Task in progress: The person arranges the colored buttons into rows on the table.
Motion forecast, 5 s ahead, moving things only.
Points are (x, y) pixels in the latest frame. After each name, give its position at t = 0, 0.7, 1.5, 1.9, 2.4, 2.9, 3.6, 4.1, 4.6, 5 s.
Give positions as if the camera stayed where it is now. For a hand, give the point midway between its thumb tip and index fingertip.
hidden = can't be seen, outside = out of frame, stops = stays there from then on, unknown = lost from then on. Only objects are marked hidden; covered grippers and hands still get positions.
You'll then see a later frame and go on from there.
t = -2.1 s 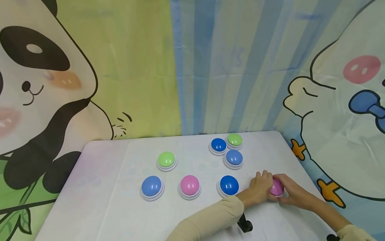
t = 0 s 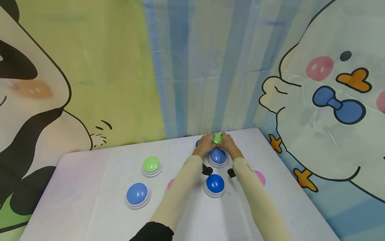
green dome button: (218, 139) (220, 136) (209, 142) (201, 168) (194, 175) (173, 180) (169, 210) (158, 218) (137, 224) (133, 227)
left hand: (215, 141) (218, 136) (205, 143) (196, 169) (187, 177) (168, 183) (164, 214) (153, 223) (133, 231) (129, 234)
right hand: (218, 140) (219, 138) (210, 145) (202, 169) (193, 178) (173, 182) (171, 212) (157, 220) (138, 225) (136, 227)

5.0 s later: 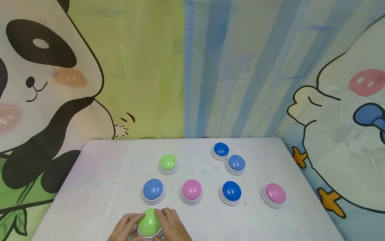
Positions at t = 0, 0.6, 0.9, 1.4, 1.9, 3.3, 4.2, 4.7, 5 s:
green dome button: (168, 163) (168, 163) (168, 163) (168, 163) (168, 163) (168, 162) (180, 159) (187, 160) (188, 165)
left hand: (145, 230) (143, 232) (144, 231) (146, 232) (141, 231) (163, 163) (176, 160) (183, 162) (184, 168)
right hand: (152, 225) (151, 227) (151, 228) (150, 229) (152, 228) (171, 166) (182, 162) (189, 163) (190, 169)

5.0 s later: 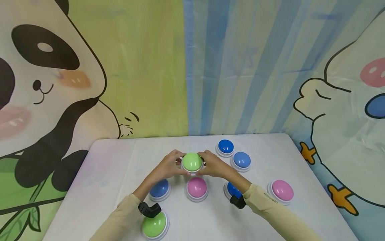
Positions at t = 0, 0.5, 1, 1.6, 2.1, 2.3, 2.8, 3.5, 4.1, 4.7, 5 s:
green dome button: (192, 163) (193, 184) (189, 195) (190, 207) (198, 218) (201, 219) (200, 222) stops
left hand: (188, 166) (188, 186) (186, 197) (187, 212) (195, 223) (197, 224) (196, 225) (197, 224) (192, 222) (201, 208) (204, 198)
right hand: (194, 167) (195, 187) (192, 198) (192, 211) (200, 223) (203, 223) (202, 224) (202, 226) (205, 224) (217, 206) (219, 198)

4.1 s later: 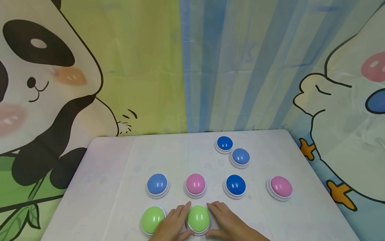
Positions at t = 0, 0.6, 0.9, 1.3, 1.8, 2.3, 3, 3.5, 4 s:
dark blue dome button: (224, 144) (224, 144) (224, 144) (224, 144) (224, 144) (224, 144) (224, 144) (220, 144) (220, 153)
left hand: (190, 219) (199, 205) (203, 195) (212, 176) (216, 151) (220, 146) (221, 145) (217, 144) (216, 154)
right hand: (204, 221) (215, 203) (217, 195) (220, 178) (223, 154) (224, 146) (224, 146) (219, 145) (218, 155)

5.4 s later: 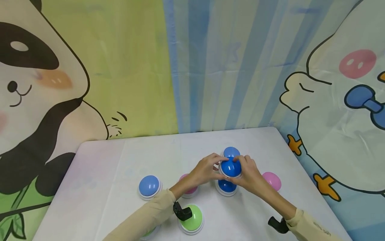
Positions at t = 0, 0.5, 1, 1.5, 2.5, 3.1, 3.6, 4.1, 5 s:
dark blue dome button: (231, 168) (233, 186) (235, 204) (236, 211) (234, 215) stops
left hand: (227, 169) (230, 189) (232, 207) (234, 214) (234, 216) (237, 215) (233, 209) (225, 176) (229, 155)
right hand: (229, 171) (232, 191) (233, 209) (233, 215) (231, 219) (232, 218) (235, 216) (232, 180) (230, 155)

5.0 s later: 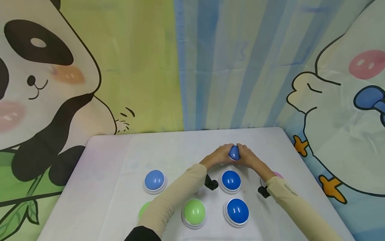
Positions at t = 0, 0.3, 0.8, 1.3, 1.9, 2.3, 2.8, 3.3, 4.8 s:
light blue dome button: (235, 153) (235, 153) (244, 153) (251, 157) (258, 171) (264, 175) (277, 179) (285, 197) (285, 217)
left hand: (234, 153) (234, 153) (243, 153) (249, 156) (255, 173) (262, 174) (275, 179) (283, 200) (284, 219)
right hand: (234, 153) (235, 153) (245, 154) (250, 158) (255, 172) (261, 175) (276, 181) (282, 200) (281, 220)

